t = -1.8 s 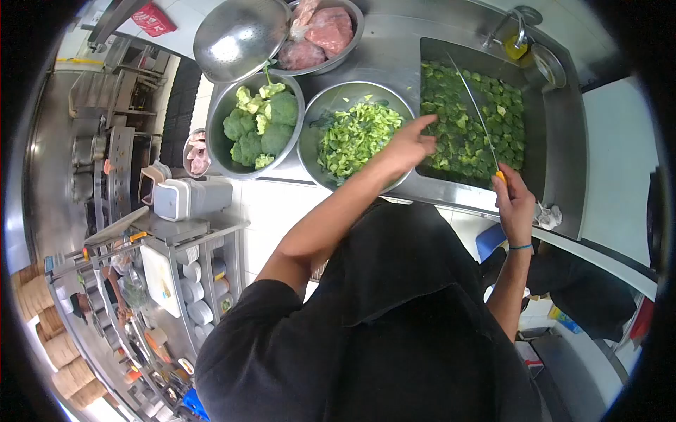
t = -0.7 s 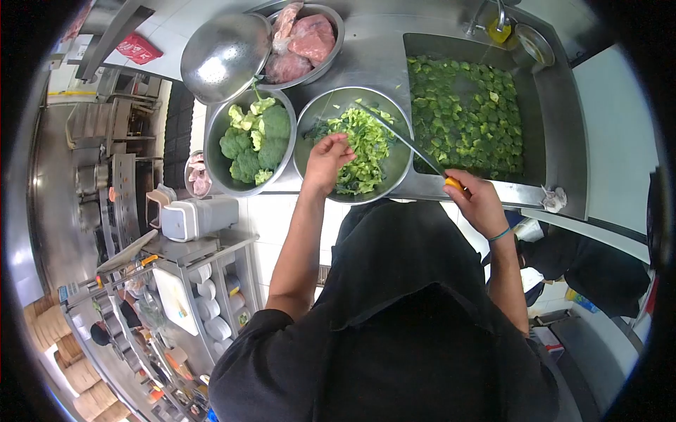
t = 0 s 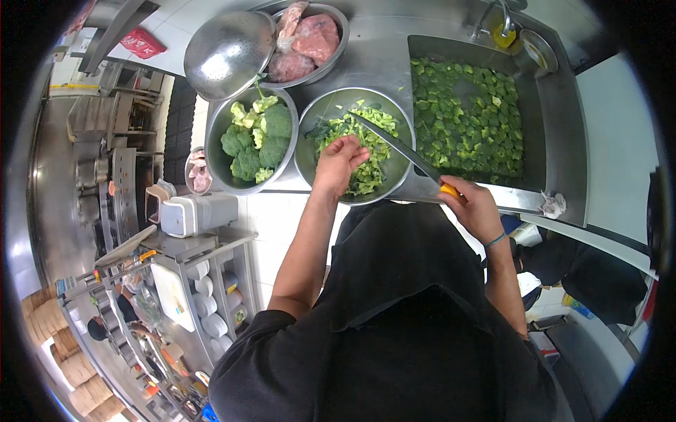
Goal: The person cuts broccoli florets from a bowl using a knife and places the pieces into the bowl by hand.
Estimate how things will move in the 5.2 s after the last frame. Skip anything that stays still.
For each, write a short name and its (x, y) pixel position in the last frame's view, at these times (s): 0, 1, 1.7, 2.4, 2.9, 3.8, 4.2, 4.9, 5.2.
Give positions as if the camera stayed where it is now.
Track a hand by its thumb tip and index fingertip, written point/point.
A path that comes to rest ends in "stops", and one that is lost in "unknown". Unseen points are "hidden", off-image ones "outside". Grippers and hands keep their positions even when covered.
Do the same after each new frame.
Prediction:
knife with yellow handle: (408, 154) (415, 169) (399, 163) (410, 144) (402, 167) (453, 131) (440, 149) stops
left hand: (353, 138)/(356, 138) (347, 134)/(352, 136) (352, 149)/(345, 148) (357, 150)/(350, 144) (353, 147)/(350, 144) (361, 131)/(355, 110) (367, 187)/(359, 155) (349, 143)/(340, 127) (329, 148)/(325, 140)
right hand: (440, 199)/(443, 178) (447, 207)/(449, 183) (434, 201)/(435, 181) (442, 188)/(445, 172) (433, 203)/(433, 184) (476, 183)/(481, 169) (459, 186)/(463, 172) stops

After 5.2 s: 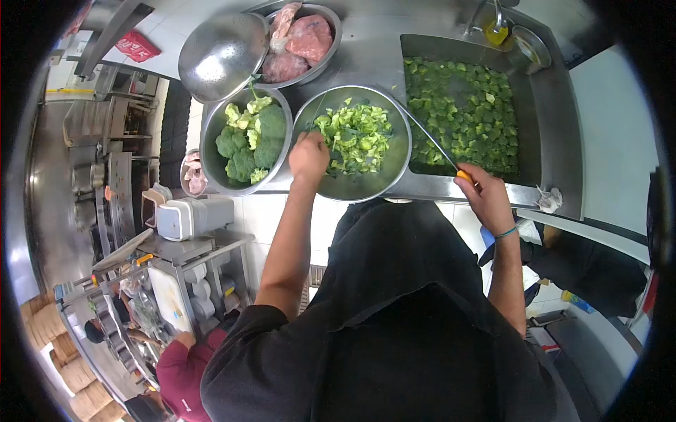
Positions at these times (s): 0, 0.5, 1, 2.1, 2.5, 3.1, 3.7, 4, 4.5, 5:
knife with yellow handle: (433, 140) (425, 147) (406, 151) (394, 162) (418, 155) (455, 134) (424, 152) (411, 156) (410, 164) (409, 163)
broccoli floret: hidden hidden hidden hidden hidden hidden (357, 131) (348, 123) (347, 131) (344, 138)
left hand: (323, 147)/(319, 139) (351, 138)/(336, 123) (340, 127)/(341, 126) (343, 140)/(337, 135) (346, 137)/(336, 132) (370, 147)/(357, 139) (361, 138)/(350, 135) (336, 123)/(341, 124) (338, 126)/(343, 129) (339, 134)/(340, 136)
right hand: (456, 182)/(461, 168) (448, 187)/(453, 172) (438, 196)/(441, 177) (427, 199)/(428, 181) (440, 188)/(442, 175) (475, 183)/(479, 170) (449, 194)/(453, 178) (442, 200)/(446, 181) stops

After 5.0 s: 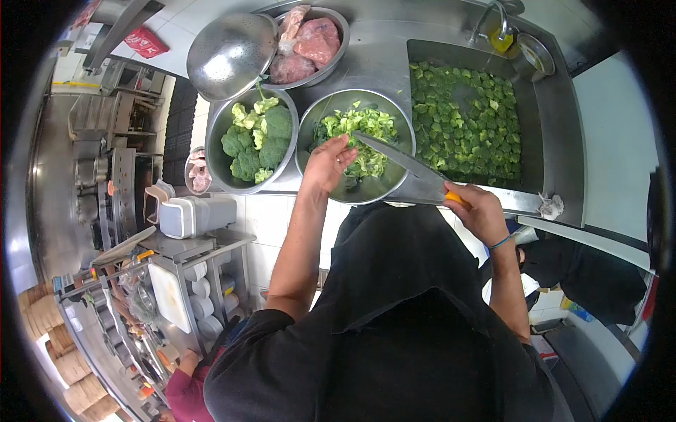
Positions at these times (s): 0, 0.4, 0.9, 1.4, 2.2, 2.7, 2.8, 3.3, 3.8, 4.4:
knife with yellow handle: (413, 167) (406, 169) (403, 167) (400, 161) (401, 168) (399, 163) (400, 158) (416, 147) (402, 146) (411, 149)
broccoli floret: (350, 140) (347, 144) (351, 144) (368, 144) (339, 138) (348, 141) (361, 141) (362, 140) (354, 146) hidden
left hand: (345, 137)/(346, 138) (344, 141)/(344, 142) (348, 141)/(346, 143) (371, 145)/(366, 143) (346, 143)/(333, 134) (352, 146)/(339, 139) (366, 148)/(354, 140) (367, 146)/(360, 132) (363, 147)/(353, 133) (341, 139)/(345, 141)
right hand: (446, 205)/(448, 183) (438, 204)/(439, 184) (426, 198)/(428, 182) (418, 187)/(423, 177) (433, 204)/(433, 185) (425, 196)/(427, 179) (423, 189)/(427, 176) (431, 178)/(436, 167) (428, 185)/(433, 172) (433, 187)/(438, 174)

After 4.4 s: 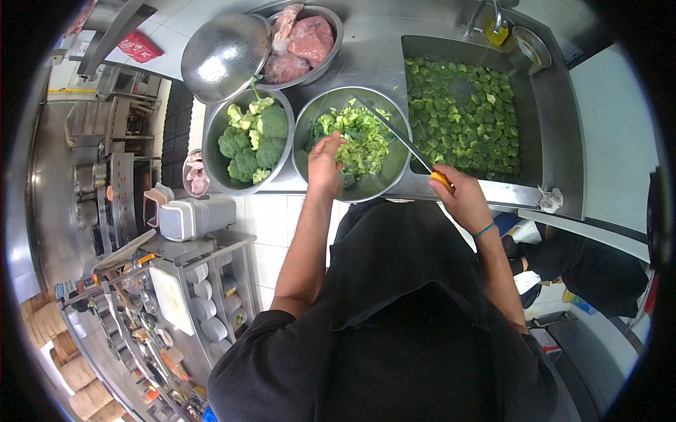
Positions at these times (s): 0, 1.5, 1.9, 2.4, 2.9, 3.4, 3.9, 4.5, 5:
knife with yellow handle: (408, 146) (433, 140) (479, 120) (439, 137) (400, 148) (396, 151) (394, 146) (385, 139) (418, 139)
broccoli floret with pale stem: hidden hidden hidden (339, 117) (324, 106) (322, 106) (317, 105) (327, 120) (335, 125)
left hand: (337, 137)/(341, 139) (378, 154)/(371, 140) (351, 119)/(350, 111) (346, 119)/(332, 104) (323, 109)/(323, 102) (326, 111)/(327, 107) (322, 112)/(320, 102) (336, 123)/(328, 115) (344, 131)/(334, 119)
right hand: (431, 183)/(436, 170) (451, 180)/(456, 166) (491, 166)/(495, 157) (460, 185)/(466, 173) (437, 195)/(439, 172) (432, 196)/(435, 172) (430, 189)/(432, 166) (420, 179)/(421, 158) (440, 171)/(444, 155)

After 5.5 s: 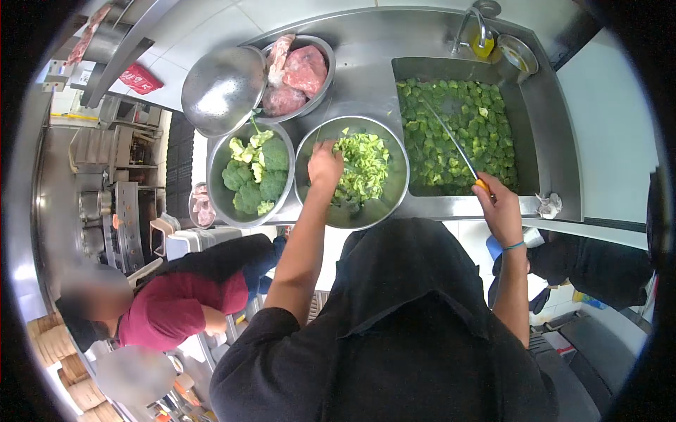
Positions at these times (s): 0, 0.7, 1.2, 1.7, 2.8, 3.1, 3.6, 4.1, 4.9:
knife with yellow handle: (457, 147) (419, 172) (397, 177) (394, 175) (386, 173) (391, 163) (443, 134) (426, 144) (378, 175)
broccoli floret: hidden (330, 161) (325, 156) (330, 157) (331, 159) (339, 165) (391, 164) hidden hidden
left hand: (340, 153)/(336, 146) (343, 168)/(328, 159) (324, 158)/(321, 152) (331, 162)/(326, 149) (342, 164)/(328, 156) (349, 163)/(339, 155) (384, 173)/(383, 158) (353, 172)/(338, 172) (339, 186)/(327, 182)
right hand: (475, 189)/(480, 176) (442, 204)/(446, 190) (432, 211)/(433, 191) (432, 211)/(432, 189) (425, 209)/(424, 191) (421, 195)/(421, 180) (465, 172)/(468, 159) (454, 187)/(458, 173) (427, 193)/(421, 179)

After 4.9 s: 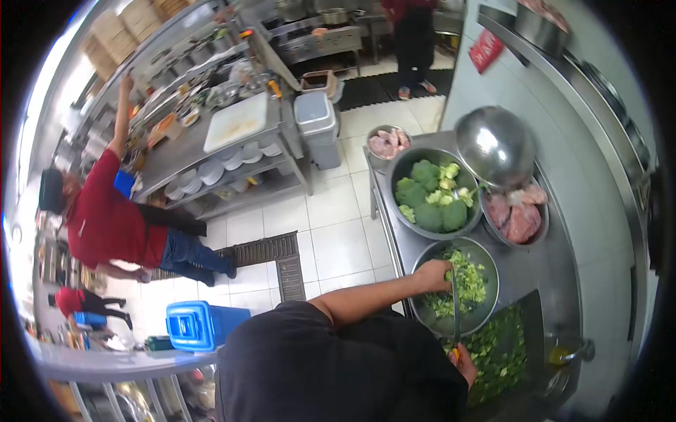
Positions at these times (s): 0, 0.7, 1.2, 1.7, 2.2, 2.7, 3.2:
knife with yellow handle: (456, 311) (474, 313) (462, 317) (471, 324) (462, 318) (490, 319) (522, 290)
left hand: (451, 287)/(449, 274) (447, 299)/(455, 281) (446, 276)/(453, 266) (456, 288)/(457, 282) (454, 284)/(456, 289) (450, 278)/(453, 275) (451, 292)/(456, 277)
right hand: (451, 354)/(460, 346) (467, 347)/(474, 339) (451, 358)/(462, 350) (455, 357)/(464, 351) (448, 357)/(461, 348) (470, 347)/(478, 346) (506, 312)/(513, 310)

